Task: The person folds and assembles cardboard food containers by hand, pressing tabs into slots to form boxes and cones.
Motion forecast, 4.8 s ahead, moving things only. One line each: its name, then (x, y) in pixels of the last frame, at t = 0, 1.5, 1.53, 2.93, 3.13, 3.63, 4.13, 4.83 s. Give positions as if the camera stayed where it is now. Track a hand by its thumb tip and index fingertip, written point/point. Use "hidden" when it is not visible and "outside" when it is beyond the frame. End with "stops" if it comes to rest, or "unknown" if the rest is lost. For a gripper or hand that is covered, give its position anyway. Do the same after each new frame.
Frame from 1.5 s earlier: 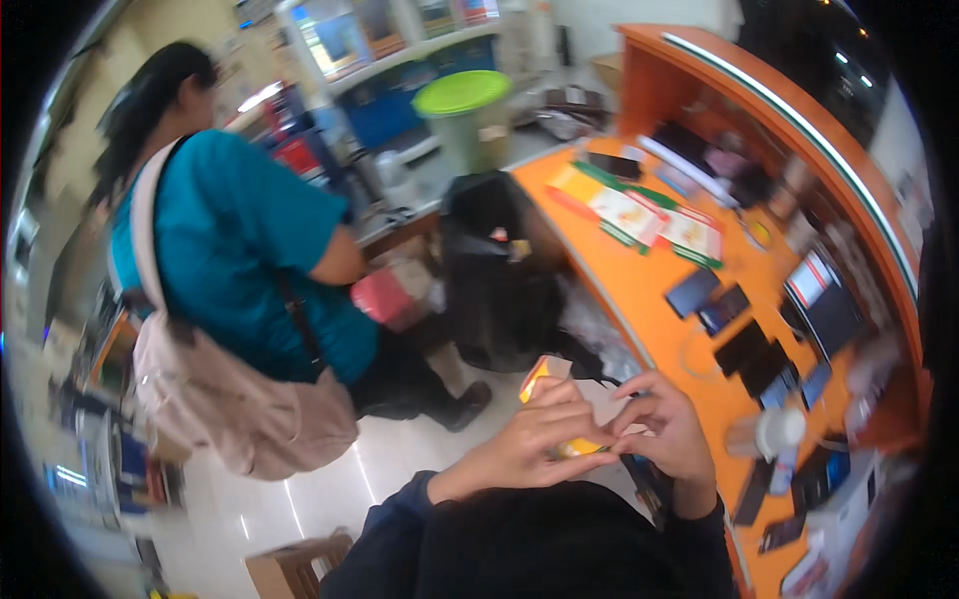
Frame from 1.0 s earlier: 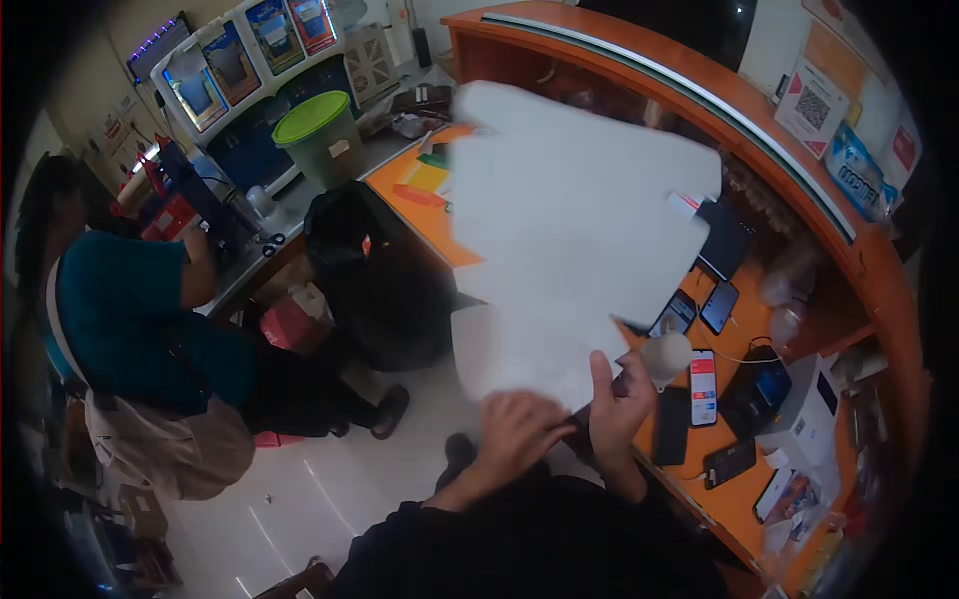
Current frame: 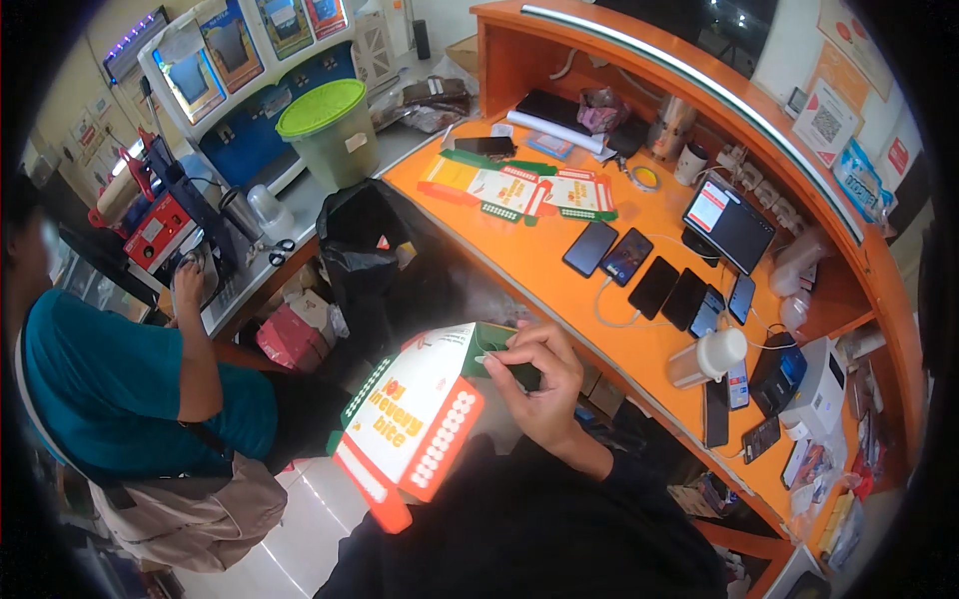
printed cardboard food box: (427, 404) (406, 141) (407, 139) (415, 114) (412, 121) (452, 139) (445, 129) (440, 125)
left hand: (432, 424)/(412, 405) (404, 183)/(396, 179) (405, 183)/(395, 178) (415, 161)/(403, 152) (413, 164)/(399, 152) (430, 177)/(421, 154) (418, 149)/(364, 124) (427, 129)/(425, 132)
right hand: (489, 363)/(500, 356) (476, 159)/(477, 143) (477, 156)/(479, 142) (481, 131)/(484, 123) (479, 149)/(480, 137) (495, 169)/(478, 146) (491, 114)/(493, 112) (454, 144)/(454, 130)

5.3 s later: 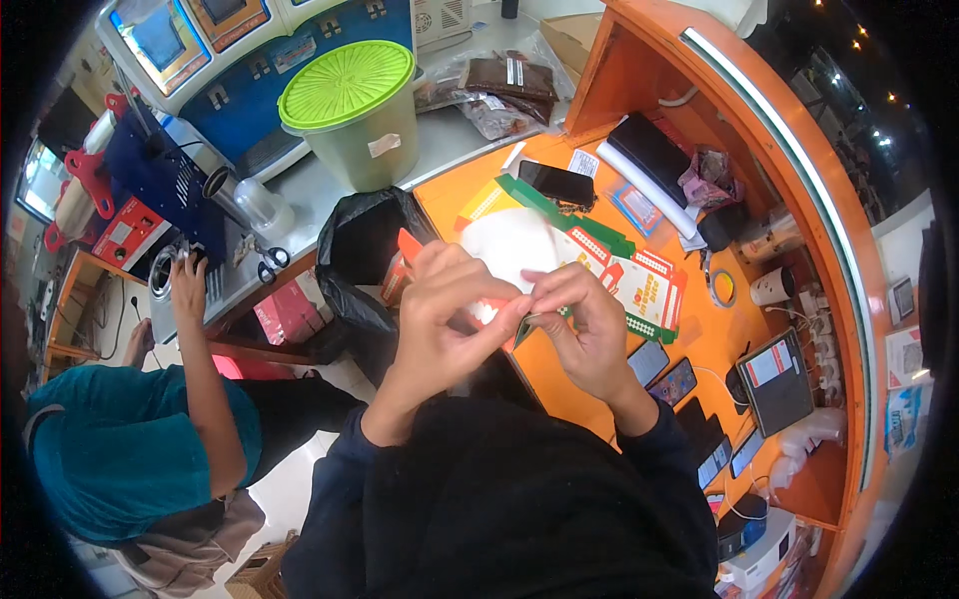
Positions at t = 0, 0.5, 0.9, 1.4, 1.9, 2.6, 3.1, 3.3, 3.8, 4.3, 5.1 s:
printed cardboard food box: (506, 262) (551, 311) (547, 298) (554, 275) (554, 227) (379, 271) (370, 279) stops
printed cardboard food box: (562, 225) (562, 225) (562, 225) (562, 225) (562, 225) (542, 251) (529, 278) (523, 284) (510, 278) (474, 280) (475, 227)
left hand: (519, 308)/(510, 304) (490, 270)/(469, 284) (512, 295)/(505, 255) (519, 286)/(512, 274) (510, 285)/(505, 273) (397, 301)/(370, 281) (410, 315)/(398, 300) (464, 317)/(459, 318) (444, 294)/(439, 276) (491, 302)/(483, 299) (436, 298)/(430, 289)
right hand: (528, 315)/(540, 299) (546, 304)/(541, 317) (539, 297)/(542, 268) (551, 285)/(562, 283) (519, 287)/(532, 259) (490, 262)/(501, 230) (479, 310)/(481, 278) (492, 328)/(491, 312) (488, 312)/(489, 300) (510, 291)/(523, 285) (518, 304)/(529, 249)

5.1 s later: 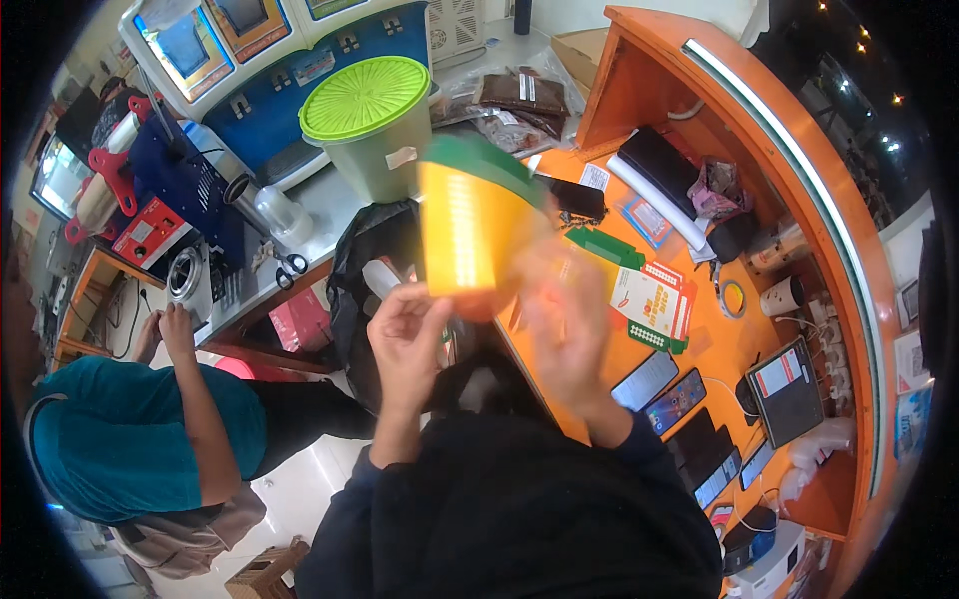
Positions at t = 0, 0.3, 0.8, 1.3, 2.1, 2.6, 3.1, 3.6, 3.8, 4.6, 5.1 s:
printed cardboard food box: (482, 232) (500, 285) (474, 284) (518, 313) (522, 174) (388, 289) (428, 328) (409, 296) (430, 265) (474, 245) (443, 235)
left hand: (446, 299)/(440, 291) (417, 330)/(417, 312) (482, 260)/(467, 255) (493, 300)/(496, 295) (538, 350)/(539, 332) (474, 304)/(448, 272) (474, 322)/(454, 293) (489, 295)/(479, 280) (463, 270)/(449, 257) (431, 274)/(449, 261) (414, 289)/(422, 268)
right hand: (523, 305)/(532, 251) (567, 244)/(569, 224) (521, 314)/(513, 300) (533, 336)/(522, 326) (556, 269)/(568, 250) (529, 310)/(534, 299) (517, 289)/(527, 283) (487, 316)/(490, 272) (516, 307)/(525, 256) (548, 339)/(561, 336) (540, 321)/(556, 312)

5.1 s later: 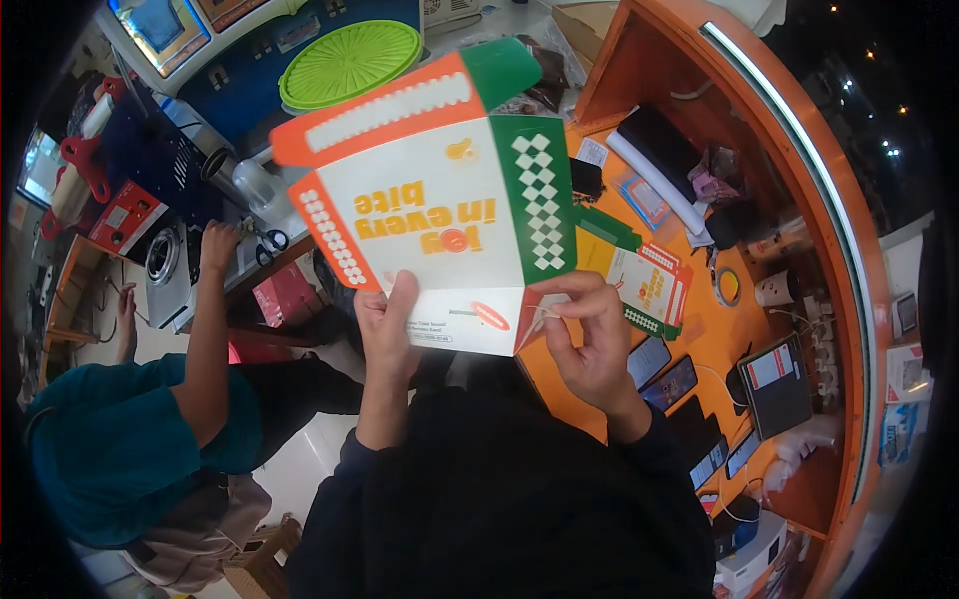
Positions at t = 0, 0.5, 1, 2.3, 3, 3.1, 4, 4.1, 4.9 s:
printed cardboard food box: (437, 217) (440, 209) (499, 254) (526, 260) (533, 335) (548, 338) (512, 295) (515, 295) (396, 236)
left hand: (404, 276)/(413, 250) (411, 266)/(420, 237) (439, 291)/(451, 265) (514, 284)/(510, 275) (506, 285)/(478, 290) (497, 284)/(487, 309) (520, 278)/(515, 267) (521, 282)/(516, 269) (363, 234)/(355, 228)
right hand: (542, 317)/(561, 309) (550, 307)/(568, 305) (552, 365)/(543, 275) (541, 302)/(546, 287) (557, 318)/(538, 315) (603, 272)/(577, 278) (545, 273)/(560, 271) (541, 274)/(556, 272) (558, 289)/(569, 256)

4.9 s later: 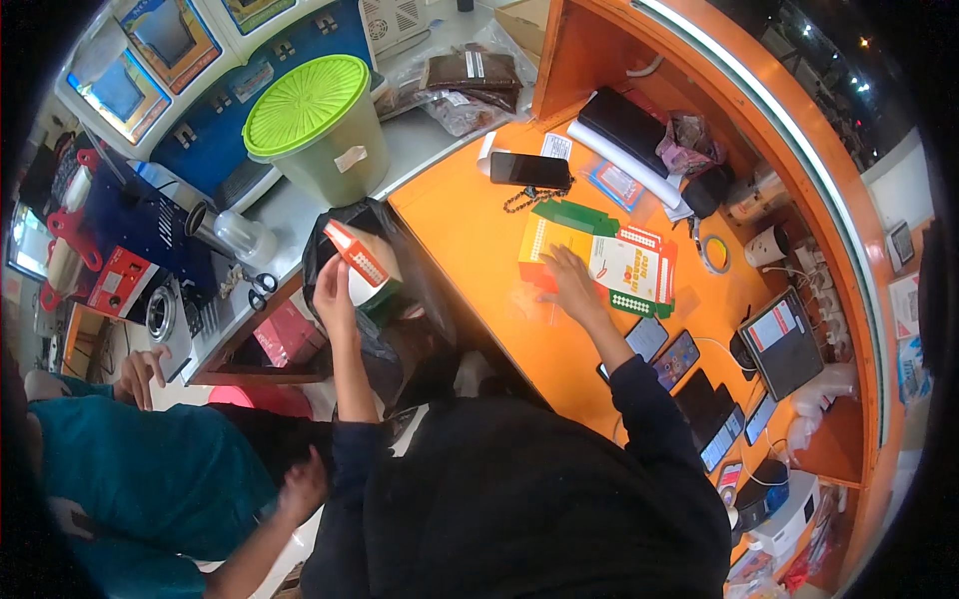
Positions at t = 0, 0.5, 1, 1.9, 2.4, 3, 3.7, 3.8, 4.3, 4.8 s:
printed cardboard food box: (598, 262) (589, 256) (501, 241) (452, 184) (548, 235) (586, 306) (552, 237) (546, 184) (613, 257) (573, 277)
left hand: (342, 267)/(335, 263) (416, 299)/(406, 285) (465, 282)/(462, 272) (473, 299)/(456, 264) (422, 293)/(430, 283) (511, 243)/(504, 246) (505, 292)/(502, 292) (498, 303)/(506, 307) (508, 259)/(496, 230) (472, 282)/(467, 257)
right hand: (540, 287)/(545, 253) (563, 256)/(569, 250) (520, 293)/(527, 287) (478, 321)/(478, 271) (594, 217)/(582, 198) (535, 298)/(531, 297) (562, 284)/(603, 249) (564, 298)/(602, 262) (554, 289)/(551, 279) (578, 275)/(588, 268)

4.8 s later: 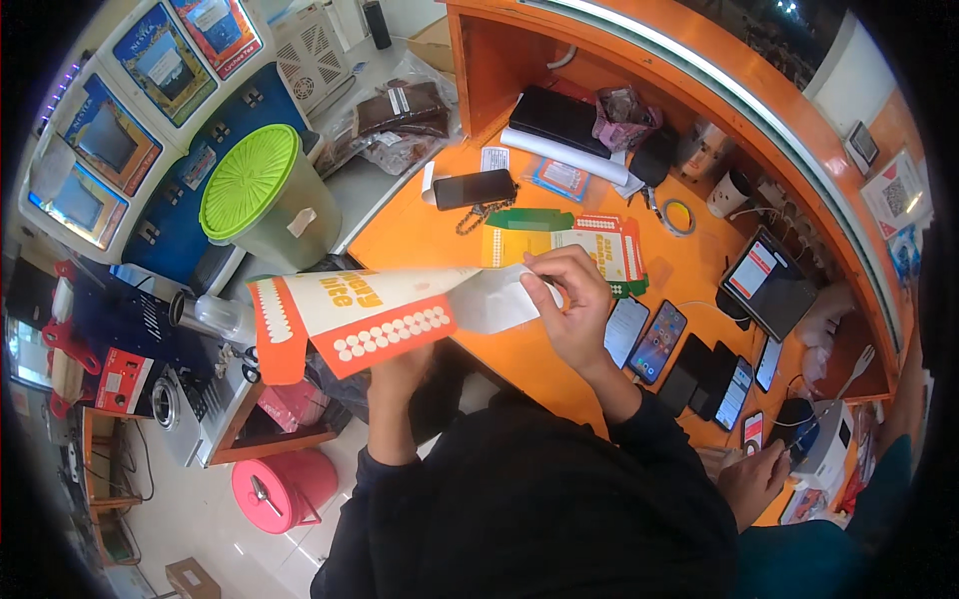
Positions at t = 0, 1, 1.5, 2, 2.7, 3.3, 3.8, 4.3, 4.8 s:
printed cardboard food box: (390, 311) (392, 275) (439, 256) (400, 245) (430, 257) (466, 250) (469, 273) (457, 279) (454, 289)
left hand: (427, 313)/(415, 291) (435, 288)/(411, 269) (400, 299)/(413, 276) (407, 305)/(392, 273) (418, 309)/(407, 276) (438, 301)/(366, 265) (426, 263)/(422, 272) (444, 295)/(438, 291) (459, 304)/(451, 304)
right hand: (522, 281)/(529, 272) (492, 313)/(482, 265) (542, 255)/(547, 239) (518, 303)/(525, 293) (509, 322)/(500, 303) (549, 219)/(541, 213) (474, 309)/(475, 307) (480, 309)/(480, 301) (493, 309)/(493, 306)

